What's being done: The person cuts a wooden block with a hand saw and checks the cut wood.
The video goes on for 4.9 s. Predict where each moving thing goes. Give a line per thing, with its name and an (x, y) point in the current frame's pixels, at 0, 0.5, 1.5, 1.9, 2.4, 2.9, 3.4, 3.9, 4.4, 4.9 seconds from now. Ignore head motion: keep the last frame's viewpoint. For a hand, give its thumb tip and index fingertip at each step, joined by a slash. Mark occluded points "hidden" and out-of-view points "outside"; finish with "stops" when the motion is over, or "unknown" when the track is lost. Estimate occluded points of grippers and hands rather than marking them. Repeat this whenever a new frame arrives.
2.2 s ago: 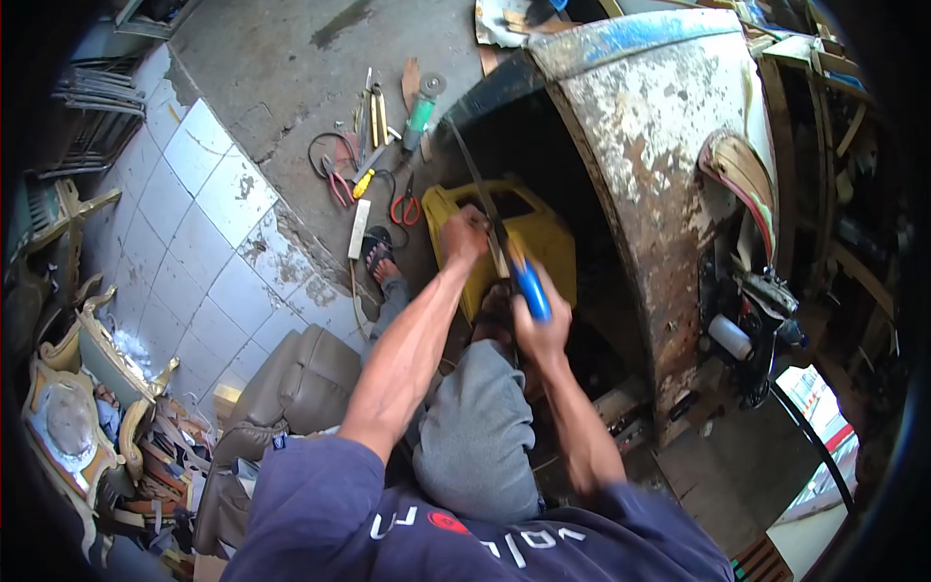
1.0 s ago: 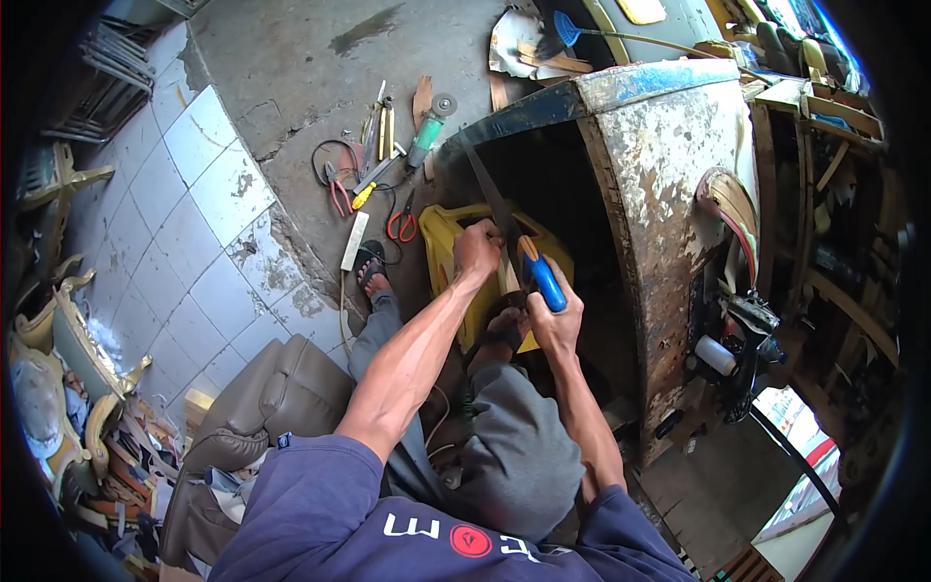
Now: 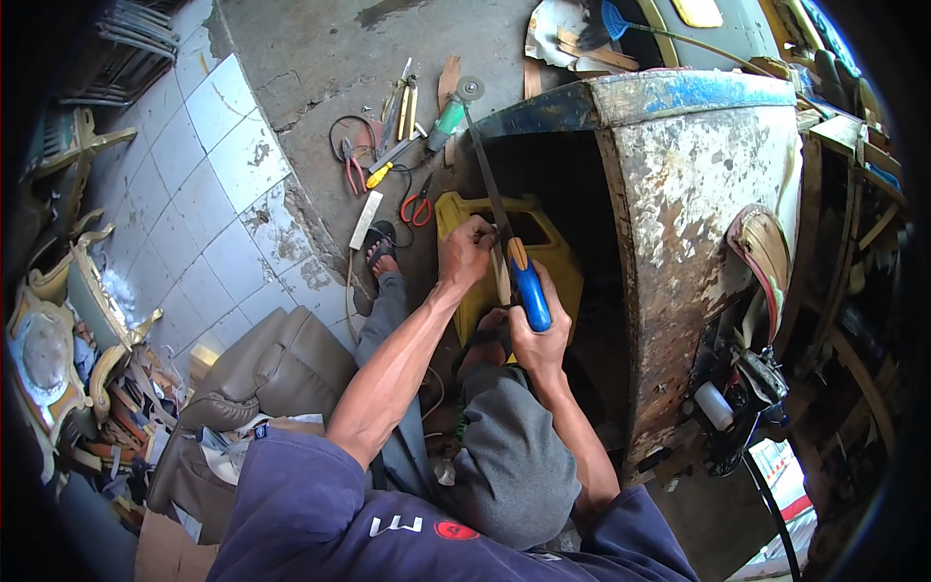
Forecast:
hand saw with blue handle: (503, 223) (523, 275) (515, 281) (517, 284) (517, 296) (520, 264) (509, 238) (509, 223) (513, 248) (495, 253)
right hand: (518, 306)/(536, 261) (544, 369)/(559, 320) (531, 376)/(549, 326) (535, 381)/(557, 330) (528, 385)/(553, 337) (533, 357)/(554, 317) (532, 330)/(548, 294) (523, 306)/(542, 272) (523, 343)/(545, 306) (518, 344)/(541, 307)

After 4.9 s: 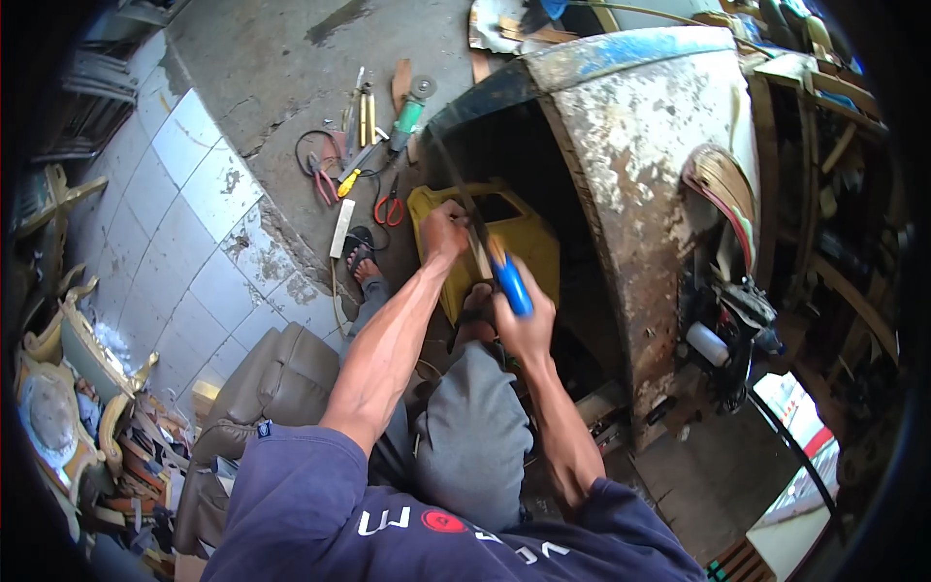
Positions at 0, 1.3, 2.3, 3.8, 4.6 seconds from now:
hand saw with blue handle: (482, 231) (505, 232) (495, 219) (502, 279) (496, 204)
wooden block: (479, 255) (503, 256) (499, 257) (487, 257) (503, 257)
right hand: (516, 312)/(531, 276) (527, 321)/(541, 283) (522, 292)/(532, 258) (536, 358)/(547, 319) (529, 284)/(537, 253)

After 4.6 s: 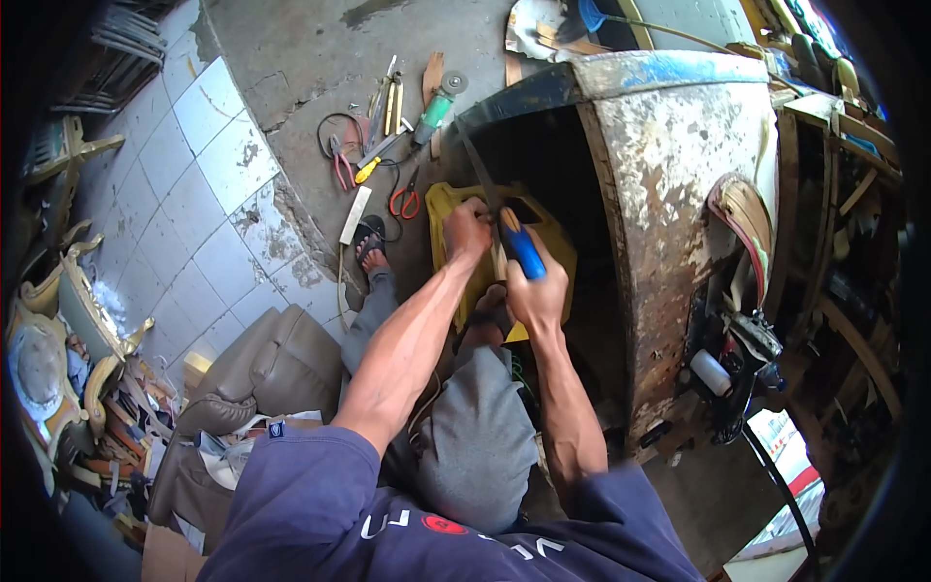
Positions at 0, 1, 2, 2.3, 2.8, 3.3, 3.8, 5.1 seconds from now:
hand saw with blue handle: (495, 199) (492, 204) (498, 244) (510, 250) (502, 222) (505, 209) (499, 209) (490, 226)
right hand: (524, 285)/(534, 253) (510, 281)/(524, 249) (522, 329)/(535, 291) (531, 341)/(542, 303) (525, 311)/(540, 275) (525, 292)/(533, 262) (520, 289)/(529, 253) (522, 317)/(533, 278)

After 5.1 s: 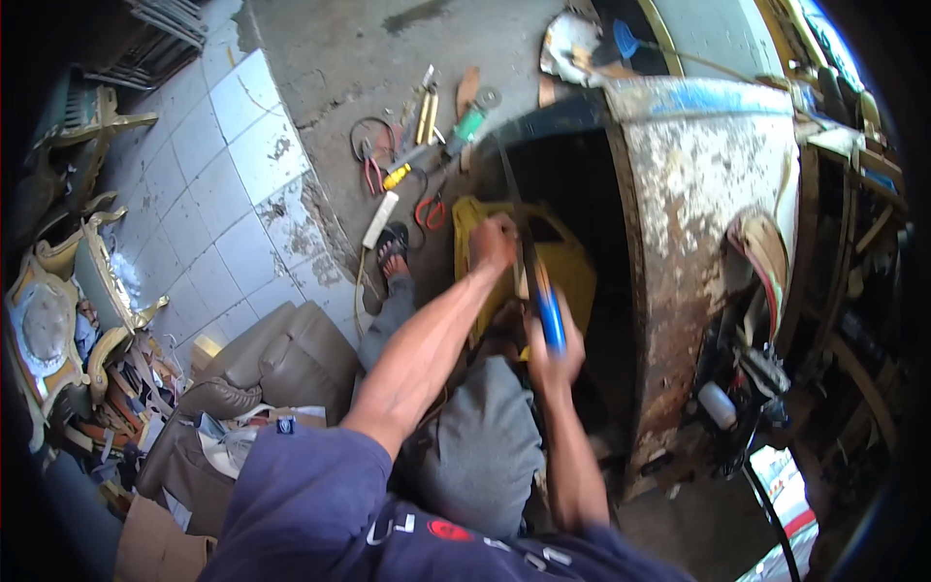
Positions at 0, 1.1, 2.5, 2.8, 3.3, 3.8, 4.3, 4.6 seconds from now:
hand saw with blue handle: (528, 247) (520, 270) (536, 269) (544, 281) (552, 251) (548, 246) (542, 239) (548, 361)
wooden block: (519, 272) (510, 277) (525, 281) (531, 278) (540, 280) (539, 279) (535, 278) (522, 279)
right hand: (549, 338)/(564, 302) (546, 350)/(565, 315) (552, 345)/(569, 312) (552, 359)/(573, 325) (552, 337)/(567, 308) (555, 331)/(569, 301) (549, 317)/(566, 286) (558, 435)/(570, 401)

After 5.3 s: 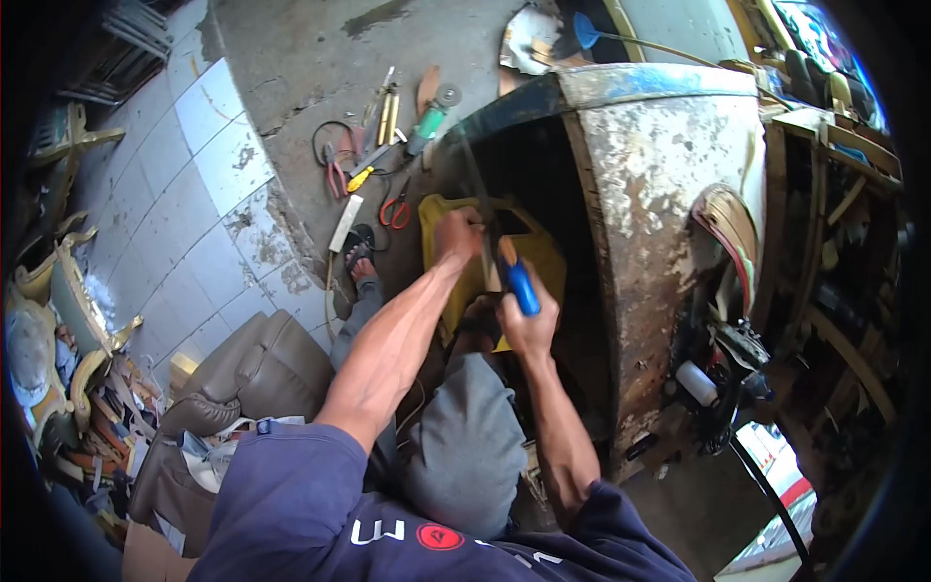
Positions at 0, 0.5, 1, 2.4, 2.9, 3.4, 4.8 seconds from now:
hand saw with blue handle: (493, 227) (497, 240) (502, 283) (507, 327) (521, 342) (521, 360) (519, 344)
left hand: (479, 214)/(479, 213) (479, 214)/(481, 213) (474, 221)/(473, 219) (462, 226)/(463, 225) (473, 227)/(471, 223) stops
right hand: (514, 304)/(527, 271) (519, 314)/(533, 275) (528, 354)/(534, 318) (526, 389)/(538, 346) (535, 413)/(551, 371) (540, 436)/(555, 396) (548, 421)/(556, 377)

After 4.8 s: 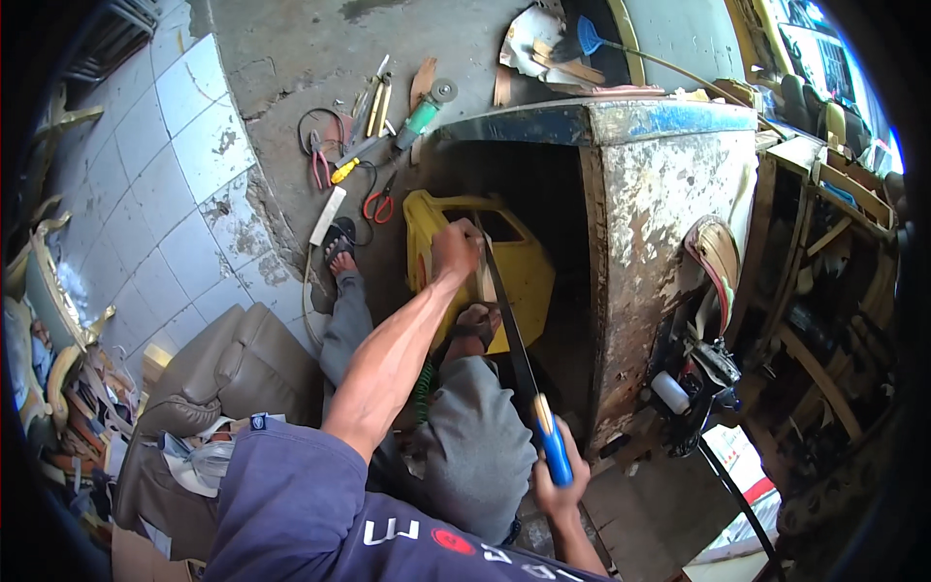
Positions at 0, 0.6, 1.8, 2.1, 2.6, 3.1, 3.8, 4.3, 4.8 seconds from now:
hand saw with blue handle: (522, 364) (524, 316) (510, 316) (506, 230) (506, 252) (515, 271) (648, 344) (619, 345) (572, 384)
wooden block: (483, 274) (496, 277) (482, 276) (499, 273) (497, 280) (493, 261) (504, 295) (468, 260) (488, 272)
left hand: (475, 237)/(479, 236) (489, 236)/(491, 233) (475, 235)/(478, 233) (493, 236)/(497, 233) (485, 234)/(485, 231) (503, 274)/(485, 245) (523, 332)/(492, 254) (479, 273)/(478, 230) (492, 232)/(488, 227)
right hand: (544, 437)/(556, 397) (545, 389)/(554, 354) (529, 387)/(539, 352) (522, 314)/(535, 283) (524, 323)/(535, 288) (531, 355)/(552, 312) (614, 497)/(659, 455) (590, 509)/(637, 468) (559, 505)/(601, 470)

